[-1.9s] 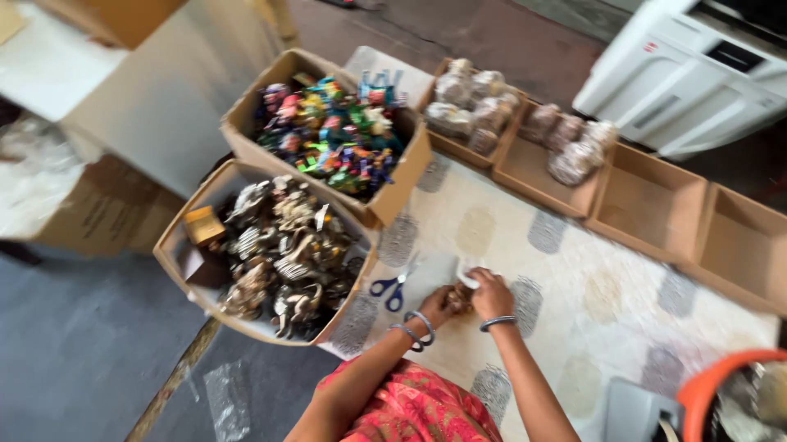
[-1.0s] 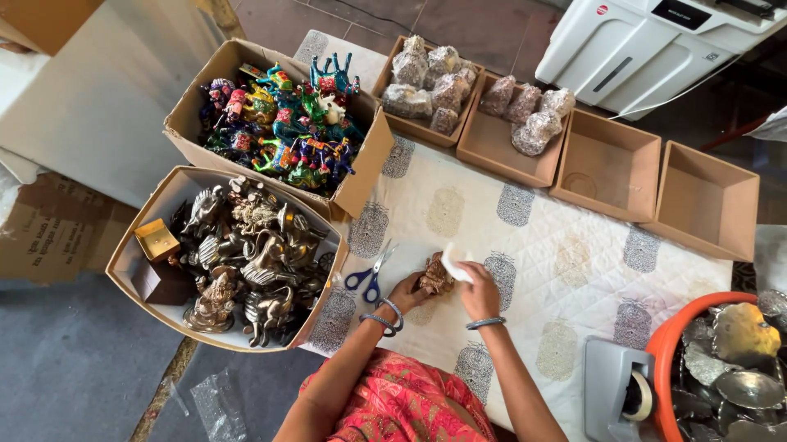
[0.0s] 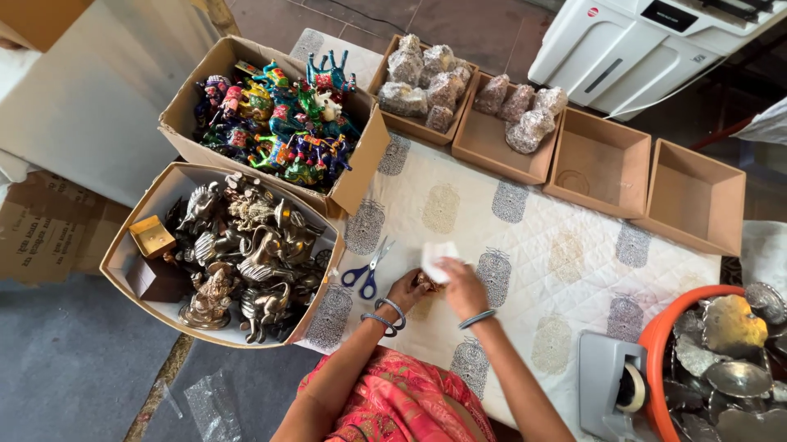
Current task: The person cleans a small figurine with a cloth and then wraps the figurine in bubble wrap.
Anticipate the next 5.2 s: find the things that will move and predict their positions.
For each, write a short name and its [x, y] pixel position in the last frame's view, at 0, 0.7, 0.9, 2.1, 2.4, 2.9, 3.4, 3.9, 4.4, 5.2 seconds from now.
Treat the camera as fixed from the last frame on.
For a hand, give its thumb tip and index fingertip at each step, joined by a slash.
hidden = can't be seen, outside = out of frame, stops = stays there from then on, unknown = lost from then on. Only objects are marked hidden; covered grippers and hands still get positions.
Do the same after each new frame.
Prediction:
white cleaning cloth: [439, 260] [457, 262] [453, 260] [446, 260] [451, 273] [436, 254] [446, 258] [468, 269] [463, 276] [439, 280]
right hand: [457, 280]/[436, 264] [466, 275]/[460, 254] [453, 285]/[442, 263] [452, 278]/[447, 255] [460, 286]/[450, 272] [455, 261]/[439, 255] [454, 274]/[455, 259] [474, 288]/[469, 273] [468, 295]/[453, 285] [452, 305]/[445, 280]

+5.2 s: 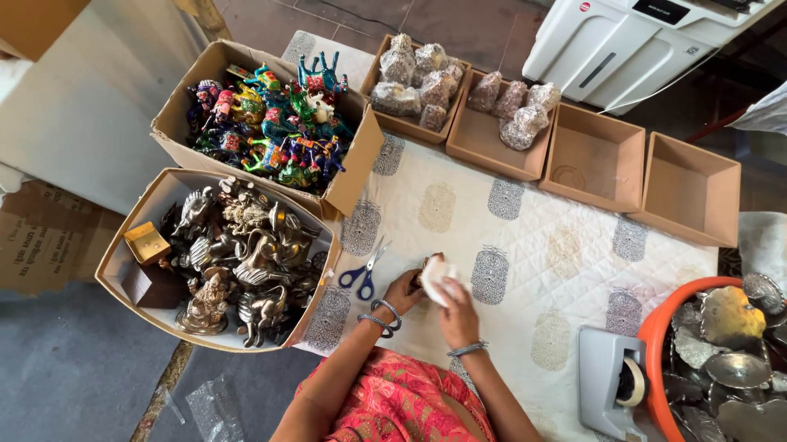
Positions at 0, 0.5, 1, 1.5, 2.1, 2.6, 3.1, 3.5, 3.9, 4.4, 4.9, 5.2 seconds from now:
small copper figurine: [427, 270] [431, 273] [428, 274] [434, 275] [430, 283] [431, 268] [438, 263] [459, 268] [458, 261] [449, 273] [439, 274] [439, 277]
white cleaning cloth: [437, 280] [459, 293] [427, 268] [463, 272] [437, 262] [456, 264] [466, 286] [483, 262] [482, 257] [473, 276] [452, 273] [465, 277]
left hand: [424, 289]/[422, 271] [427, 291]/[421, 270] [417, 294]/[421, 272] [430, 284]/[423, 275] [433, 289]/[424, 276] [424, 277]/[425, 272] [426, 272]/[432, 269] [443, 272]/[457, 274] [450, 283]/[458, 267] [459, 295]/[446, 267] [442, 290]/[432, 267] [436, 294]/[429, 265]
right hand: [450, 304]/[442, 280] [468, 318]/[455, 300] [436, 293]/[419, 275] [471, 288]/[468, 274] [450, 281]/[433, 264] [468, 281]/[460, 262] [464, 292]/[473, 275] [477, 268]/[478, 265] [477, 268]/[482, 257] [463, 288]/[471, 282] [454, 290]/[458, 268] [478, 287]/[470, 272]

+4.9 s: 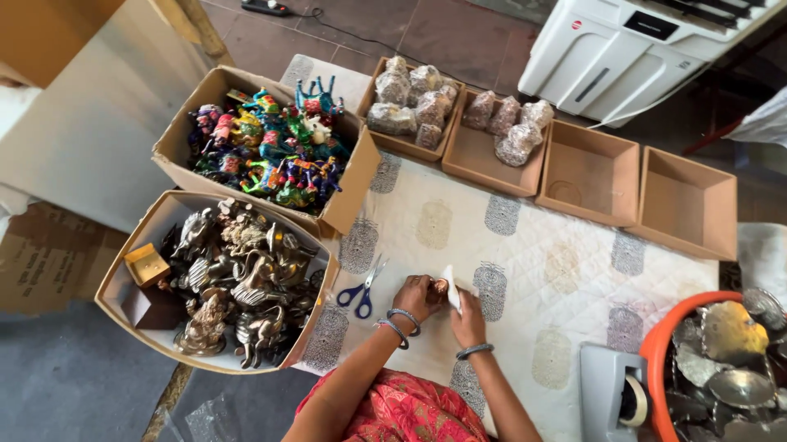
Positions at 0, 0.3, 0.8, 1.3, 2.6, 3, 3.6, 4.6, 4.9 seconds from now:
white cleaning cloth: [451, 287] [464, 291] [463, 299] [430, 296] [439, 300] [445, 280] [448, 266] [469, 299] [454, 295]
left hand: [442, 304]/[432, 282] [436, 309]/[428, 280] [426, 305]/[425, 282] [420, 295]/[427, 283] [420, 301]/[427, 288] [425, 298]/[426, 286] [424, 298]/[426, 285] [441, 292]/[443, 268] [442, 286]/[439, 278]
right hand: [454, 305]/[458, 283] [478, 302]/[470, 286] [472, 317]/[468, 297] [434, 316]/[428, 289] [451, 321]/[453, 293] [473, 309]/[461, 274] [445, 273]/[448, 266] [472, 314]/[470, 297] [455, 304]/[457, 282]

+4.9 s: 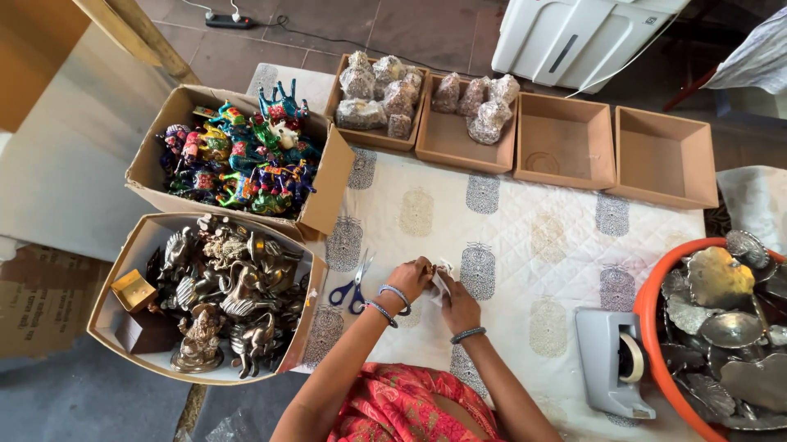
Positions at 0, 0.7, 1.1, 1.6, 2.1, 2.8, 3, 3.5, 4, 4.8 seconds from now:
small copper figurine: [432, 273] [425, 262] [422, 257] [417, 258] [423, 265] [429, 264] [420, 264] [407, 275] [416, 286] [431, 286]
white cleaning cloth: [441, 281] [447, 290] [444, 291] [442, 266] [450, 265] [450, 272] [445, 272] [423, 267] [423, 266] [435, 264]
left hand: [429, 273]/[426, 266] [405, 261]/[408, 263] [403, 261]/[402, 261] [401, 266]/[404, 265] [409, 270]/[417, 272] [419, 266]/[416, 256] [410, 261]/[406, 252] [388, 277]/[392, 265] [394, 284]/[405, 276] [433, 291]/[424, 259]
right hand: [444, 290]/[442, 268] [453, 297]/[447, 284] [450, 299]/[442, 283] [444, 297]/[440, 272] [443, 292]/[444, 274] [447, 278]/[448, 262] [440, 287]/[442, 268] [437, 279]/[428, 260] [436, 279]/[423, 272] [449, 283]/[435, 270]

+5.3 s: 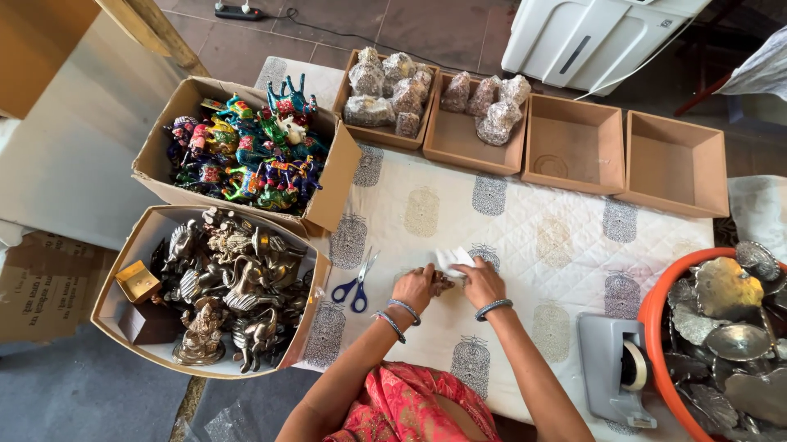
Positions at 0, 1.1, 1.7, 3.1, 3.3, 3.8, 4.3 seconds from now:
small copper figurine: [438, 282] [431, 275] [428, 280] [438, 273] [430, 280] [428, 263] [427, 257]
white cleaning cloth: [453, 262] [447, 294] [440, 259] [467, 261] [438, 265] [456, 276] [451, 300]
left hand: [436, 285]/[429, 267] [427, 290]/[421, 274] [429, 290]/[420, 279] [437, 287]/[429, 271] [436, 286]/[429, 274] [427, 277]/[418, 265] [419, 268]/[420, 261]
right hand: [468, 278]/[455, 268] [456, 318]/[453, 293] [445, 288]/[438, 260] [480, 277]/[474, 260] [444, 293]/[439, 267] [463, 295]/[462, 274] [462, 317]/[457, 299]

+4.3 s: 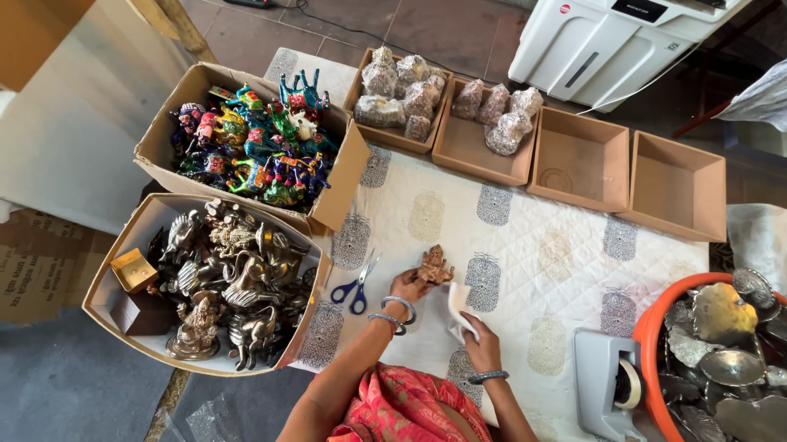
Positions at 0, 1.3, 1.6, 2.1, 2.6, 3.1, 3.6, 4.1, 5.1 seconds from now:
small copper figurine: [434, 266] [422, 249] stops
white cleaning cloth: [459, 312] [351, 244] stops
bubble wrap sheet: hidden hidden hidden hidden outside outside [536, 340] [500, 318] [475, 318]
left hand: [425, 277]/[426, 269] [385, 316]/[386, 304] [419, 293]/[420, 296] [425, 287]/[426, 292] [410, 280]/[411, 286] [462, 332]/[466, 322] [512, 344]/[504, 327] [479, 316]/[475, 315] [431, 273]/[433, 273]
right hand: [466, 330]/[462, 311] [454, 340]/[458, 331] [537, 434]/[537, 429] outside outside outside [591, 357]/[591, 346] [525, 322]/[526, 320] [514, 294]/[508, 292]

